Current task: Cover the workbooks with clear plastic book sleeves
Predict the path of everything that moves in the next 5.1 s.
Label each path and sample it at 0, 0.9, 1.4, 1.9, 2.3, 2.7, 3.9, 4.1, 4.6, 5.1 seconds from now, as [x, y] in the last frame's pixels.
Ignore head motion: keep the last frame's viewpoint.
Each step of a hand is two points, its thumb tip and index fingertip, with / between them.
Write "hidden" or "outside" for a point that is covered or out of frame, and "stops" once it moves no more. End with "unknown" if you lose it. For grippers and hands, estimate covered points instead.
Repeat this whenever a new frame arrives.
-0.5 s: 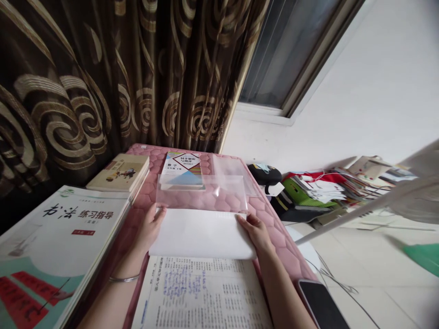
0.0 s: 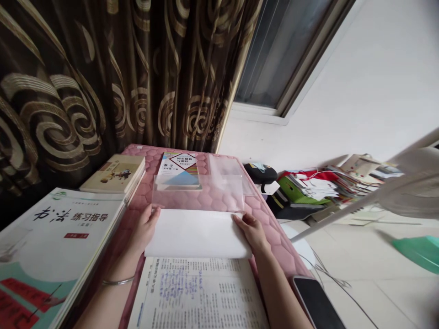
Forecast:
left hand: [161, 208]/[161, 212] [163, 208]/[160, 210] [162, 207]/[160, 211] [163, 210]/[160, 212] [163, 212]/[163, 208] [162, 213]/[159, 212] [162, 211]/[158, 216] [162, 212]/[158, 215] [161, 213]/[158, 217] [160, 213]/[154, 220]

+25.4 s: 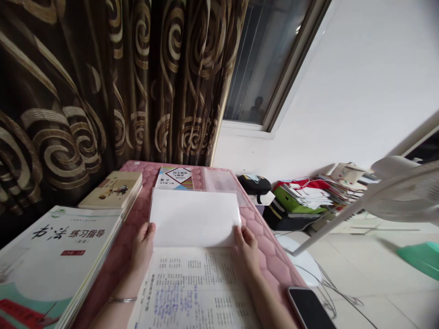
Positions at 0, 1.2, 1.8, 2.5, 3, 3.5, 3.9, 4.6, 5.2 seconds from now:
open workbook with handwritten notes: [195, 257] [195, 256] [195, 256] [195, 256] [194, 256] [194, 256] [192, 258] [192, 265] [191, 270]
clear plastic book sleeve: [195, 207] [195, 207] [195, 207] [195, 207] [195, 207] [194, 207] [193, 206] [191, 210] [189, 214]
left hand: [157, 224]/[156, 230] [156, 223]/[157, 228] [157, 225]/[157, 233] [155, 224]/[156, 228] [155, 224]/[156, 229] [155, 225]/[156, 229] [155, 222]/[157, 225] [167, 250]/[174, 240] outside

